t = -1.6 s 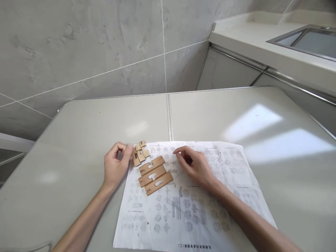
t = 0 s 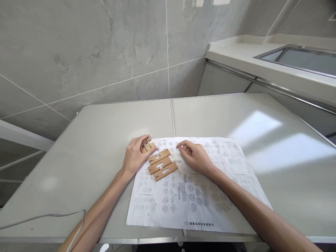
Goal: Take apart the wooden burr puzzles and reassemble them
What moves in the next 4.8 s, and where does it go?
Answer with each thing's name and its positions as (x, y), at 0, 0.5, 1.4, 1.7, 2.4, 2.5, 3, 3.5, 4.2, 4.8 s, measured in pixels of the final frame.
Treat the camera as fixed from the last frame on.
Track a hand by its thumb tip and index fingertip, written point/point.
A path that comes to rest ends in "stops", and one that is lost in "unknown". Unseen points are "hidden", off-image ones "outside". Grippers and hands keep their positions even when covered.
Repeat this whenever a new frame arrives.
small notched wooden bar: (144, 148) (170, 153) (175, 149) (170, 144) (170, 142) (170, 142) (174, 147) (173, 146) (170, 153) (164, 135)
small notched wooden bar: (148, 146) (175, 150) (180, 144) (182, 141) (182, 138) (180, 138) (183, 141) (187, 140) (193, 136) (191, 136)
small notched wooden bar: (152, 144) (179, 147) (183, 151) (185, 149) hidden hidden hidden (182, 149) (185, 141) (186, 143)
left hand: (156, 148)/(151, 137) (183, 155)/(182, 138) (185, 161)/(178, 134) (179, 151)/(170, 131) (172, 147)/(168, 130) (175, 150)/(169, 131) (181, 156)/(171, 135) (181, 158)/(171, 136) (174, 155)/(169, 148) (162, 135)/(164, 144)
right hand: (180, 148)/(178, 151) (179, 147)/(173, 146) (180, 143)/(176, 154) (184, 140)/(176, 147) (185, 141)/(181, 148) (185, 140)/(182, 149) (187, 139)/(182, 146) (185, 143)/(179, 148) (195, 136)/(185, 142) (194, 132)/(192, 146)

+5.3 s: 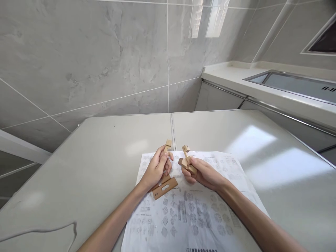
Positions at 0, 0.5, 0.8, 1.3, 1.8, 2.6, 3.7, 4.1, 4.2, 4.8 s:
small notched wooden bar: (167, 148) (183, 159) (182, 164) (180, 166) (180, 166) (180, 166) (175, 161) (179, 163) (180, 164) (176, 162)
small notched wooden bar: (186, 155) (188, 171) (185, 171) (182, 169) (181, 165) (180, 162) (171, 156) (175, 158) (176, 158) (173, 156)
small notched wooden bar: (187, 167) (197, 183) (196, 183) (193, 182) (190, 183) (190, 180) (182, 159) (183, 159) (183, 160) (181, 158)
left hand: (170, 151)/(173, 149) (182, 165)/(184, 156) (187, 176)/(186, 154) (187, 181)/(183, 158) (186, 179)/(182, 157) (182, 171)/(182, 157) (174, 157)/(173, 151) (184, 172)/(178, 153) (185, 172)/(179, 153) (182, 170)/(176, 151)
right hand: (190, 156)/(189, 170) (196, 166)/(200, 185) (195, 165)/(198, 185) (191, 161)/(192, 188) (187, 158)/(193, 181) (185, 156)/(187, 178) (182, 162)/(182, 161) (184, 163)/(183, 160) (185, 163)/(182, 161) (182, 161)/(179, 161)

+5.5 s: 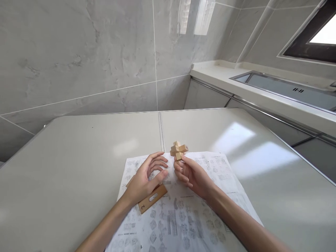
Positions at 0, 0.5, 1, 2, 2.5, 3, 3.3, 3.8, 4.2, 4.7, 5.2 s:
small notched wooden bar: (178, 152) (208, 147) stops
small notched wooden bar: (177, 148) (207, 145) (209, 146) (209, 149) stops
small notched wooden bar: (181, 149) (212, 147) stops
flat wooden plate with notched slot: hidden (143, 168) (143, 168) (143, 168) hidden hidden hidden (144, 165) (138, 165) (134, 159) (138, 155)
flat wooden plate with T-shaped slot: (146, 186) (146, 186) (146, 186) (146, 186) (146, 186) (146, 186) (146, 186) (146, 186) (146, 186) (146, 186) (154, 176)
flat wooden plate with oval slot: (153, 198) (153, 198) (153, 198) (155, 202) (155, 199) (158, 186) (158, 188) (153, 203) (152, 201) (151, 207) (158, 187)
left hand: (167, 169)/(165, 155) (171, 173)/(172, 168) (172, 174)/(173, 169) (152, 154)/(155, 158) (159, 166)/(149, 171) (153, 163)/(142, 172) (152, 160)/(142, 171) (144, 151)/(140, 170) (138, 148)/(139, 168) (135, 149)/(135, 160) (140, 147)/(141, 153)
right hand: (181, 154)/(180, 166) (206, 144)/(204, 151) (206, 147)/(206, 151) (158, 210)/(154, 188) (159, 202)/(161, 190) (162, 188)/(164, 179) (163, 193)/(166, 183) (158, 206)/(163, 200) (158, 199)/(157, 202) (159, 200)/(158, 204) (165, 184)/(163, 188)

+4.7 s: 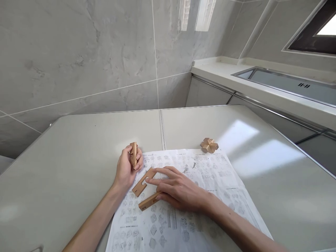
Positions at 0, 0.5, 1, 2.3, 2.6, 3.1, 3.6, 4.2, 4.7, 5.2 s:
flat wooden plate with notched slot: (134, 155) (138, 151) (150, 153) (160, 157) stops
flat wooden plate with T-shaped slot: (144, 181) (153, 171) (154, 174) stops
flat wooden plate with oval slot: (151, 201) (158, 182) (173, 152) (172, 151) (169, 152) (168, 150) stops
left hand: (135, 146)/(135, 157) (140, 144)/(141, 149) (150, 151)/(153, 152) (161, 160)/(163, 163) (162, 159)/(163, 163) (162, 160)/(163, 163) (162, 160)/(165, 162) (162, 161)/(166, 161) (162, 161)/(164, 165) (162, 160)/(165, 164)
right hand: (158, 195)/(157, 198) (164, 180)/(163, 183) (180, 152)/(179, 161) (175, 161)/(169, 148) (175, 162)/(168, 147) (175, 160)/(168, 147) (175, 163)/(167, 147) stops

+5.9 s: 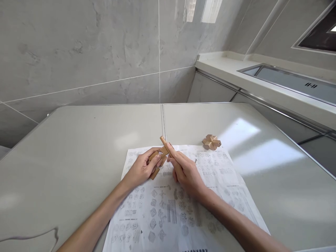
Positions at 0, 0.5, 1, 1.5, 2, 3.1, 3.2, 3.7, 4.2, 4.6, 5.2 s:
flat wooden plate with notched slot: (160, 153) (160, 153) (162, 152) (162, 154) (161, 154) (158, 151) (155, 147) (151, 144) (154, 146) (149, 145) (161, 158)
flat wooden plate with T-shaped slot: (158, 168) (158, 168) (158, 168) (158, 168) (158, 168) (158, 168) (158, 168) (151, 171) (157, 170) (158, 168) (181, 151)
flat wooden plate with oval slot: (166, 146) (164, 147) (162, 151) (163, 151) (163, 151) (161, 149) (157, 145) (153, 143) (157, 144) (153, 145) (163, 160)
left hand: (163, 155)/(166, 156) (162, 155)/(164, 161) (163, 154)/(163, 159) (164, 155)/(163, 161) (164, 156)/(163, 161) (159, 152)/(161, 155) (155, 149)/(157, 152) (151, 147)/(153, 150) (155, 148)/(155, 153) (146, 143)/(148, 151) (157, 150)/(158, 160)
right hand: (173, 160)/(165, 144) (173, 161)/(163, 145) (169, 163)/(160, 146) (171, 163)/(162, 148) (171, 162)/(162, 149) (169, 164)/(167, 145) (170, 163)/(170, 143) (167, 169)/(156, 159) (164, 172)/(160, 165) (165, 166)/(165, 168) (184, 146)/(186, 156)

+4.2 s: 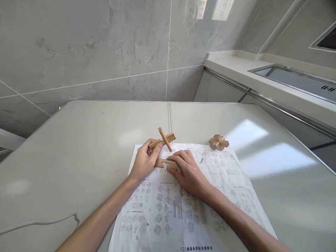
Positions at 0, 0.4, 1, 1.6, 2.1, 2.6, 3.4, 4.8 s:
flat wooden plate with notched slot: (162, 141) (158, 140) (169, 154) (172, 162) (170, 158) (170, 158) (173, 157) (176, 159)
flat wooden plate with T-shaped slot: (166, 164) (168, 162) (193, 146) (188, 156) (180, 164) (178, 166) (177, 163) (173, 161)
flat wooden plate with oval slot: (165, 139) (161, 140) (171, 156) (171, 167) (169, 170) (167, 171) (177, 160) (178, 158)
left hand: (163, 143)/(163, 148) (155, 138)/(156, 146) (166, 146)/(166, 155) (171, 152)/(166, 163) stops
right hand: (171, 168)/(166, 160) (173, 162)/(172, 164) (193, 142)/(194, 153) (189, 147)/(185, 152) (184, 150)/(180, 156) (179, 154)/(177, 160) (178, 155)/(176, 159) (179, 157)/(178, 162)

